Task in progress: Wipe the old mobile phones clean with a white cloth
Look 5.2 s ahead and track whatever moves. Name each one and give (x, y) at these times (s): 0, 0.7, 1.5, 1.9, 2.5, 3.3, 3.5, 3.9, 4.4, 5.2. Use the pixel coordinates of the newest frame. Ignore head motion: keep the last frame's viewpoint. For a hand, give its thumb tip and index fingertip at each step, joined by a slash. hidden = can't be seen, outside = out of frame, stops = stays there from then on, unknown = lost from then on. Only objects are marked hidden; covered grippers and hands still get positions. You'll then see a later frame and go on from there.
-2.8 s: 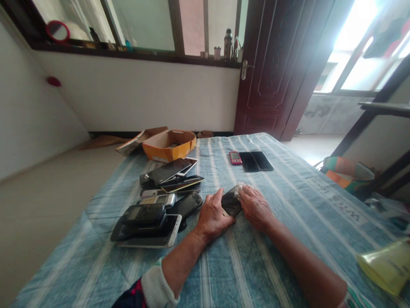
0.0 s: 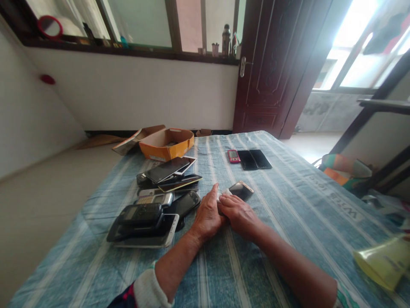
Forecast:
small white cloth: (224, 197) (240, 187) (226, 200) (233, 201) (242, 193) (235, 186) (239, 188) (225, 197) (239, 188) (226, 200)
right hand: (222, 211)/(214, 208) (244, 200)/(233, 194) (225, 215)/(215, 211) (239, 215)/(225, 206) (250, 203)/(238, 196) (240, 194)/(229, 190) (245, 197)/(234, 192) (222, 212)/(214, 212) (245, 198)/(234, 192) (228, 214)/(217, 210)

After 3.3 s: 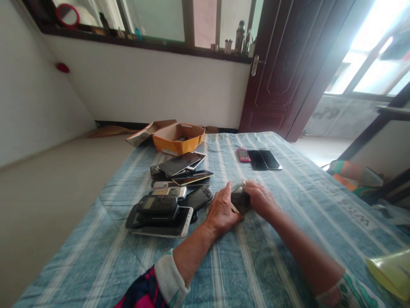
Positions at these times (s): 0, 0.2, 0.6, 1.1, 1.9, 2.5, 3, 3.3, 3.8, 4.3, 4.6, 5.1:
small white cloth: (245, 184) (249, 186) (236, 193) (249, 186) (237, 197) (250, 186) (239, 199) (245, 198) (260, 190) (262, 192) (262, 192) (259, 194)
left hand: (241, 218)/(231, 183) (241, 218)/(232, 182) (235, 210)/(231, 182) (241, 218)/(231, 182) (238, 214)/(232, 183) (241, 219)/(232, 183) (238, 217)/(235, 185) (238, 219)/(235, 185) (241, 213)/(234, 188) (241, 213)/(236, 190) (242, 213)/(237, 193) (241, 213)/(237, 193)
right hand: (250, 192)/(239, 187) (255, 195)/(243, 189) (233, 208)/(225, 208) (255, 196)/(244, 190) (238, 210)/(227, 205) (257, 195)/(244, 187) (243, 215)/(230, 206) (249, 214)/(237, 206) (267, 196)/(256, 192) (268, 195)/(260, 191) (266, 198)/(262, 188) (268, 201)/(259, 199)

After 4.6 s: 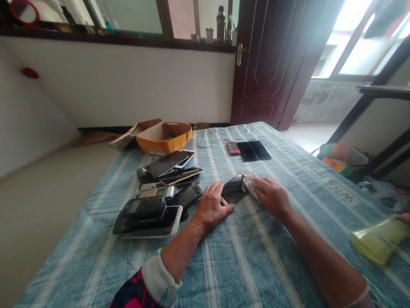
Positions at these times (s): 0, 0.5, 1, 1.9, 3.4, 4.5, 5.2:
gold-edged smartphone with black screen: (235, 189) (235, 190) (236, 190) (238, 196) (243, 194) (243, 192) (240, 195)
small white cloth: (252, 184) (249, 186) (237, 188) (239, 182) (230, 201) (233, 200) (247, 188)
left hand: (233, 207)/(227, 187) (232, 207)/(227, 187) (230, 207)/(227, 184) (233, 212)/(231, 183) (222, 192)/(225, 184) (223, 195)/(226, 185) (226, 198)/(228, 186)
right hand: (256, 189)/(252, 180) (258, 191)/(249, 191) (242, 200)/(233, 198) (242, 194)/(237, 196) (229, 218)/(231, 225) (231, 214)/(232, 221) (254, 200)/(243, 198)

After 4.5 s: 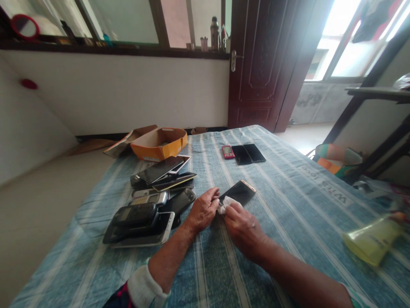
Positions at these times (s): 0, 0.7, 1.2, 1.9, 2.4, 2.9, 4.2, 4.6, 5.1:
small white cloth: (227, 204) (241, 192) (233, 201) (231, 201) (228, 203) (231, 201) (230, 205) (231, 203) (234, 199)
left hand: (217, 200)/(220, 189) (220, 203)/(222, 191) (220, 202)/(221, 190) (234, 206)/(235, 191) (228, 204)/(230, 195) (225, 207)/(234, 197) (227, 199)/(230, 199) (225, 200)/(225, 199) (232, 206)/(235, 196)
right hand: (225, 219)/(226, 227) (248, 204)/(237, 203) (240, 209)/(233, 217) (236, 204)/(229, 198) (231, 210)/(225, 196) (231, 203)/(232, 201) (231, 207)/(228, 198) (230, 208)/(228, 199) (232, 204)/(229, 195)

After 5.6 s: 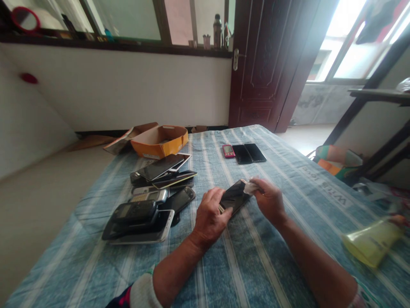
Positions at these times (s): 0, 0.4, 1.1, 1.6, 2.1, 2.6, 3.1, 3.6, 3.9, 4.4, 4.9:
small white cloth: (251, 187) (242, 197) (251, 193) (240, 189) (234, 190) (229, 201) (226, 203) (248, 194) (250, 188) (235, 202) (249, 189)
left hand: (229, 208)/(229, 193) (231, 216)/(228, 199) (229, 216)/(228, 199) (229, 216)/(226, 199) (228, 217)/(220, 188) (228, 216)/(222, 189) (227, 216)/(222, 190) (227, 217)/(224, 191) (227, 216)/(225, 191) (228, 213)/(226, 198) (229, 214)/(227, 203)
right hand: (253, 189)/(246, 184) (245, 198)/(237, 200) (257, 192)/(248, 196) (243, 193)/(236, 197) (238, 189)/(232, 194) (231, 207)/(227, 210) (232, 211)/(225, 214) (253, 195)/(246, 200) (257, 190)/(245, 188) (237, 205)/(234, 212) (257, 192)/(245, 188)

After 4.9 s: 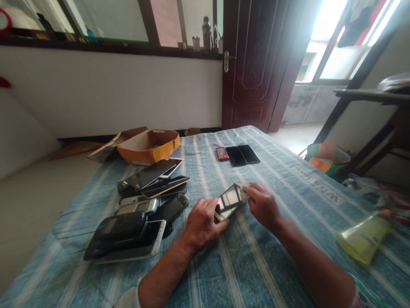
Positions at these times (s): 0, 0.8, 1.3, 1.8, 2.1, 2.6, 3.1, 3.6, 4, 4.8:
gold-edged smartphone with black screen: (229, 202) (225, 200) (226, 196) (224, 192) (225, 197) (230, 201) (233, 198) (231, 203) stops
small white cloth: (244, 192) (239, 193) (238, 189) (240, 189) (242, 187) (234, 197) (228, 203) (234, 199) (246, 188) (240, 192)
left hand: (225, 220)/(222, 209) (220, 206)/(220, 211) (217, 203)/(220, 203) (214, 200)/(214, 191) (216, 203)/(217, 194) (223, 208)/(226, 198) (223, 211)/(229, 201) (225, 213)/(230, 202) stops
right hand: (252, 195)/(240, 192) (245, 197)/(231, 192) (245, 194)/(232, 190) (247, 193)/(234, 189) (250, 192)/(236, 187) (241, 201)/(228, 197) (237, 207)/(224, 207) (243, 203)/(229, 201) (253, 191)/(239, 188) (248, 196)/(234, 192)

